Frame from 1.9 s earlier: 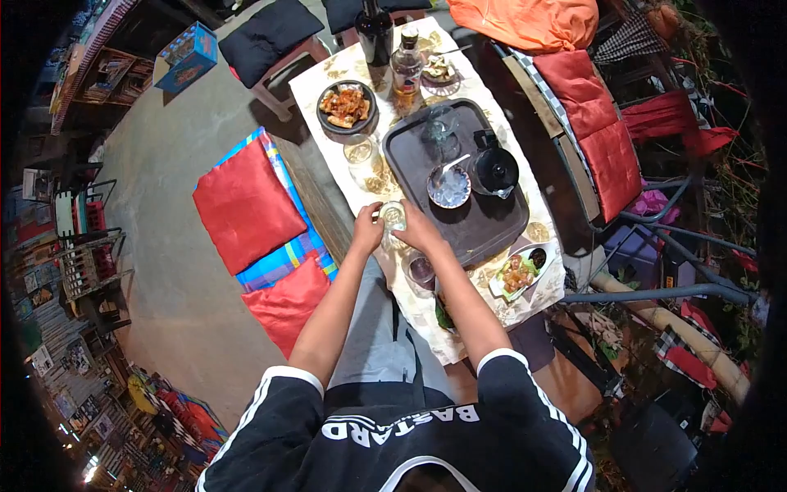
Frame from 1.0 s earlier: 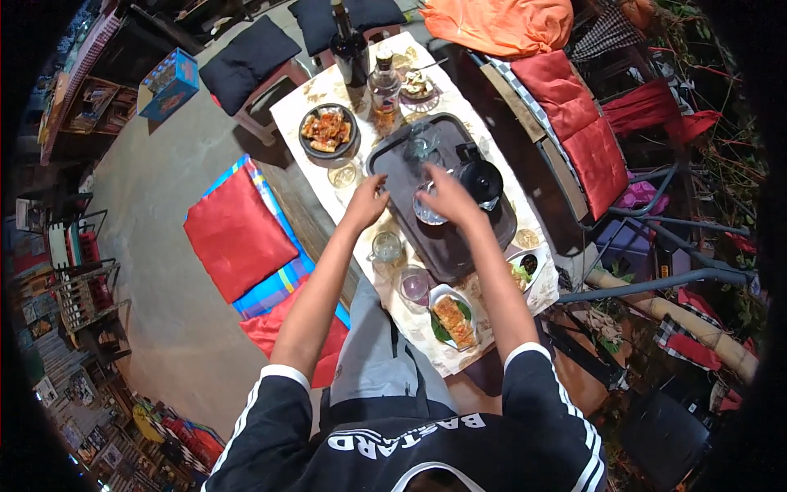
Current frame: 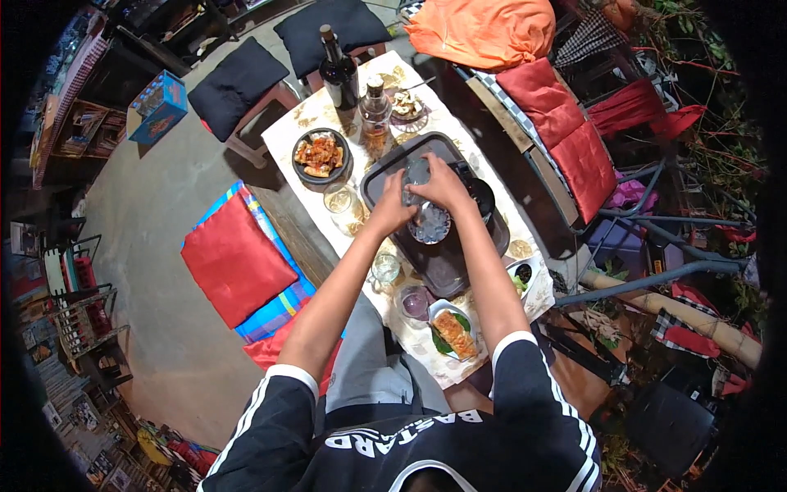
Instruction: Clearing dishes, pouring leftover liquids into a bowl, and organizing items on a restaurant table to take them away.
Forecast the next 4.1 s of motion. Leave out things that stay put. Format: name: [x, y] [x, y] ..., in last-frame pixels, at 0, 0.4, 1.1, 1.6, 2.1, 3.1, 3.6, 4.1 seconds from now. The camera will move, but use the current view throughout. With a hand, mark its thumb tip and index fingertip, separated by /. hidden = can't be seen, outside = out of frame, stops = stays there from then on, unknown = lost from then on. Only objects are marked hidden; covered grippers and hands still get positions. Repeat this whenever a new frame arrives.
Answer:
clear drinking glass: [417, 173] [382, 214] [363, 234] stops
patterned bowl of ice: [429, 224] [429, 224] [429, 224] [429, 224] [429, 224] [419, 228] [362, 207] [304, 131]
left hand: [414, 207]/[401, 168] [384, 240]/[368, 203] [362, 250]/[353, 222] [356, 255]/[345, 225] [391, 227]/[391, 209] [393, 218]/[398, 212] [329, 203]/[334, 190] [281, 133]/[284, 127]
right hand: [410, 187]/[424, 156] [375, 228]/[391, 195] [362, 238]/[373, 221] [379, 240]/[384, 221] [448, 239]/[448, 230] [439, 232]/[435, 220] [394, 207]/[388, 192] [328, 129]/[327, 122]

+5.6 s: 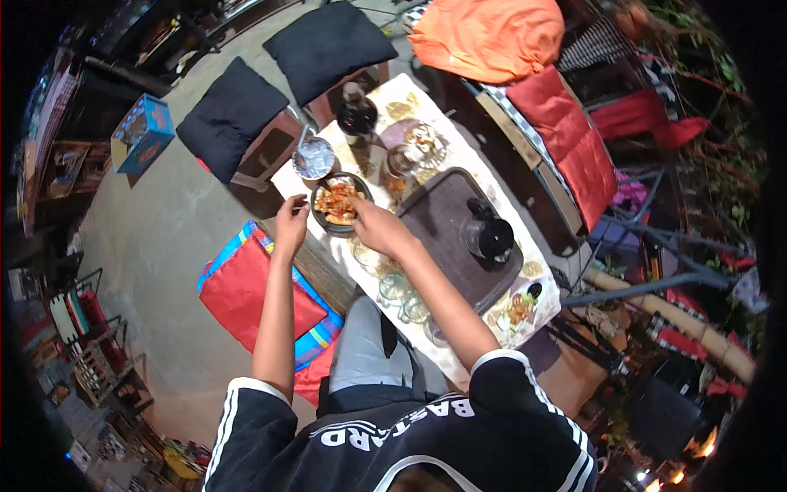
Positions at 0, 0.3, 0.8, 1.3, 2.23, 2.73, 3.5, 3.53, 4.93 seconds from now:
black-lidded kettle: [491, 237] [491, 237] [491, 237] [489, 236] [500, 256] [496, 247] [507, 269] [508, 270] [488, 260]
dark brown serving tray: [457, 244] [457, 244] [457, 244] [457, 244] [457, 244] [448, 244] [471, 248] [474, 250] [467, 181]
left hand: [306, 204]/[305, 195] [388, 246]/[387, 236] [470, 230]/[449, 214] [472, 231]/[452, 216] [479, 252]/[467, 231] [407, 200]/[397, 185] [437, 209]/[425, 204] [439, 209]/[427, 202] [385, 228]/[367, 218]
right hand: [355, 221]/[354, 198] [447, 266]/[449, 247] [489, 243]/[499, 234] [488, 238]/[485, 229] [501, 259]/[494, 241] [501, 250]/[492, 238] [517, 274]/[509, 262] [518, 276]/[510, 263] [499, 267]/[494, 260]

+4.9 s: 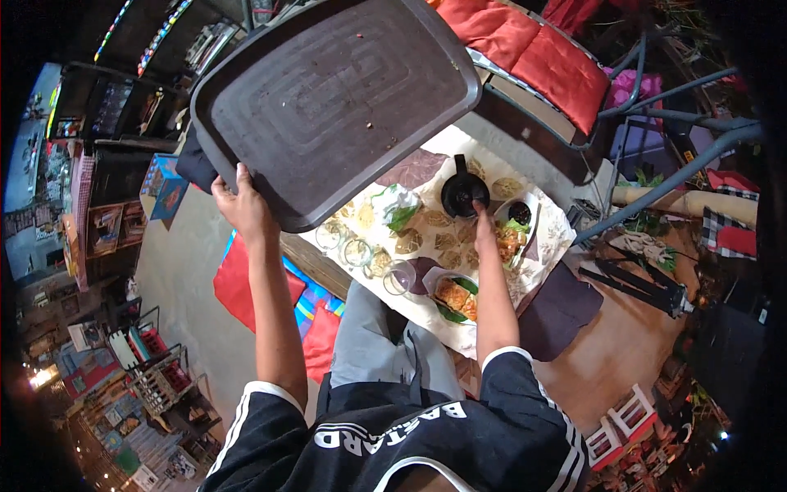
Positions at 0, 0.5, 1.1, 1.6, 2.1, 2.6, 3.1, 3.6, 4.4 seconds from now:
dark brown serving tray: [334, 105] [335, 135] [223, 227] [240, 279] [263, 285] [266, 286] [254, 279] stops
left hand: [239, 163]/[233, 162] [232, 219]/[230, 219] [200, 334]/[201, 332] [262, 348]/[261, 349] [299, 319]/[298, 318] [312, 313]/[317, 315] [331, 304]/[333, 301] [322, 257]/[324, 253] [312, 127]/[303, 100]
right hand: [476, 199]/[479, 197] [475, 200]/[477, 200] [375, 144]/[354, 133] [277, 292]/[275, 282] [286, 269]/[285, 266] [291, 265]/[291, 259] [322, 262]/[318, 260] [374, 223]/[372, 212] [300, 123]/[303, 95]

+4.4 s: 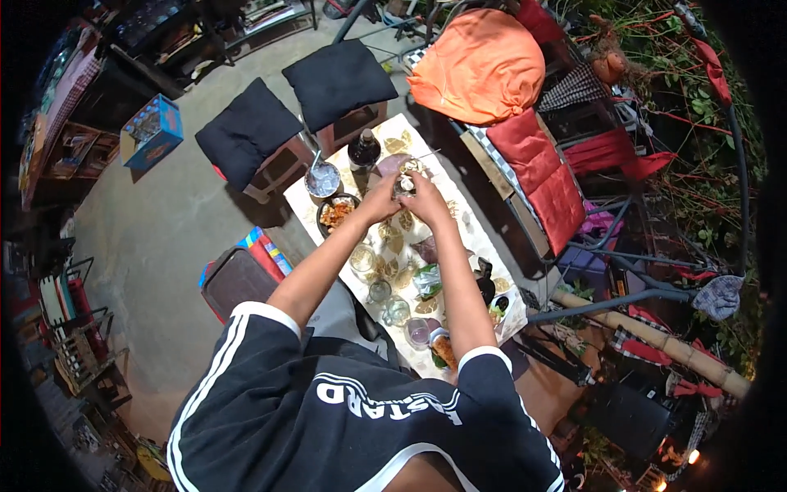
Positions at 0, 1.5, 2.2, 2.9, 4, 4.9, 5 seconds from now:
clear whisky bottle: [405, 189] [473, 340] [485, 363] [463, 310] [420, 232] [412, 233] [412, 233]
left hand: [400, 201]/[399, 171] [468, 340]/[468, 322] [479, 364]/[464, 357] [457, 313]/[457, 300] [418, 237]/[422, 218] [309, 192]/[301, 189] [307, 188]/[303, 185]
right hand: [401, 198]/[410, 173] [484, 372]/[501, 355] [497, 390]/[511, 374] [465, 334]/[476, 318] [417, 238]/[425, 223] [345, 193]/[349, 183] [346, 187]/[349, 182]

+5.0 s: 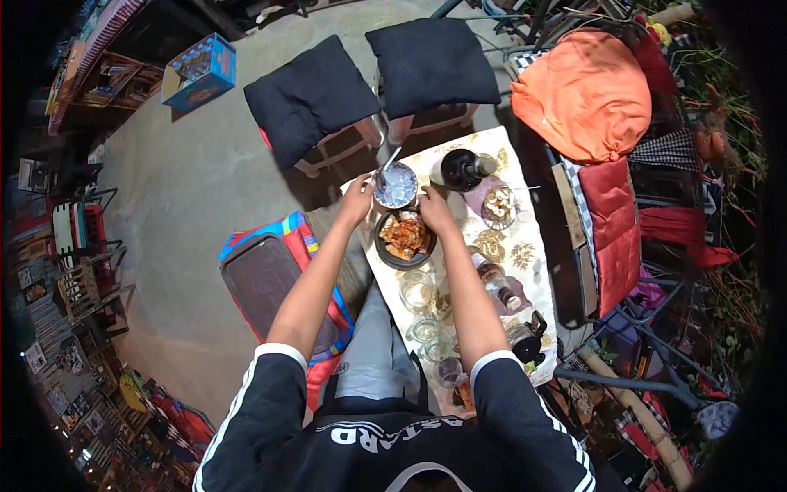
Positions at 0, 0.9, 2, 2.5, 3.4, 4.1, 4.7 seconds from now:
patterned bowl of ice: [395, 186] [382, 196] [465, 468] [466, 484] [478, 478] [468, 465] [468, 459]
metal spoon: [390, 160] [390, 160] [480, 422] [481, 471] [508, 442] [494, 419] [501, 408]
left hand: [376, 180]/[371, 173] [352, 180]/[365, 172] [449, 419]/[459, 400] [450, 441]/[460, 422] [457, 436]/[465, 424] [449, 423]/[458, 407] [446, 418]/[453, 397]
right hand: [423, 192]/[427, 185] [410, 203]/[412, 191] [500, 429]/[495, 430] [496, 480]/[495, 485] [528, 452]/[530, 447] [510, 424]/[511, 418] [523, 411]/[519, 409]

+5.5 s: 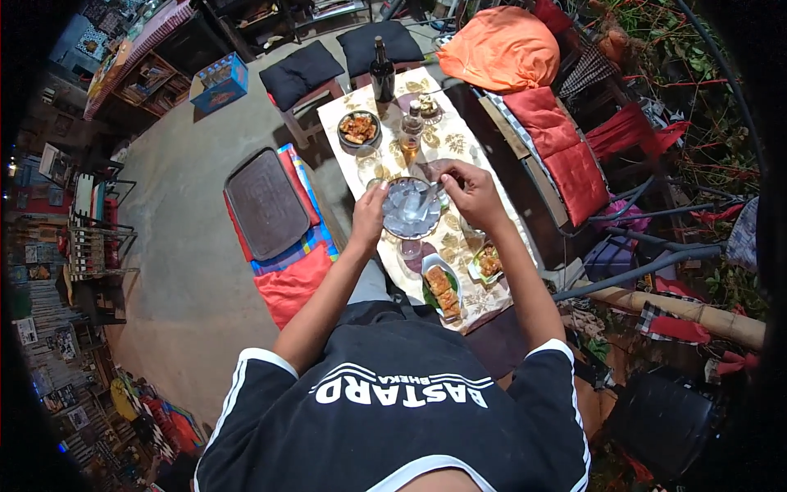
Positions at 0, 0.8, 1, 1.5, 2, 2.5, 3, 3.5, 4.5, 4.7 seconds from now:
patterned bowl of ice: [409, 208] [396, 201] [398, 203] [407, 203] [402, 208] [398, 210] [397, 212] [381, 202] [340, 194] [339, 193]
metal spoon: [430, 196] [402, 206] [396, 206] [404, 166] [397, 171] [408, 181] [405, 188] [393, 164] [389, 165] [386, 166]
left hand: [384, 185]/[393, 188] [365, 179]/[381, 182] [369, 179]/[386, 183] [376, 176]/[392, 178] [375, 178]/[388, 179] [374, 180]/[387, 182] [375, 183]/[388, 184] [358, 177]/[372, 180] [320, 180]/[331, 181] [318, 180]/[329, 180]
right hand: [443, 180]/[446, 181] [422, 209]/[417, 201] [416, 207]/[410, 202] [431, 178]/[425, 166] [422, 171]/[416, 164] [425, 164]/[426, 160] [418, 164]/[417, 162] [400, 144]/[402, 151] [402, 158]/[401, 161] [398, 160]/[397, 163]

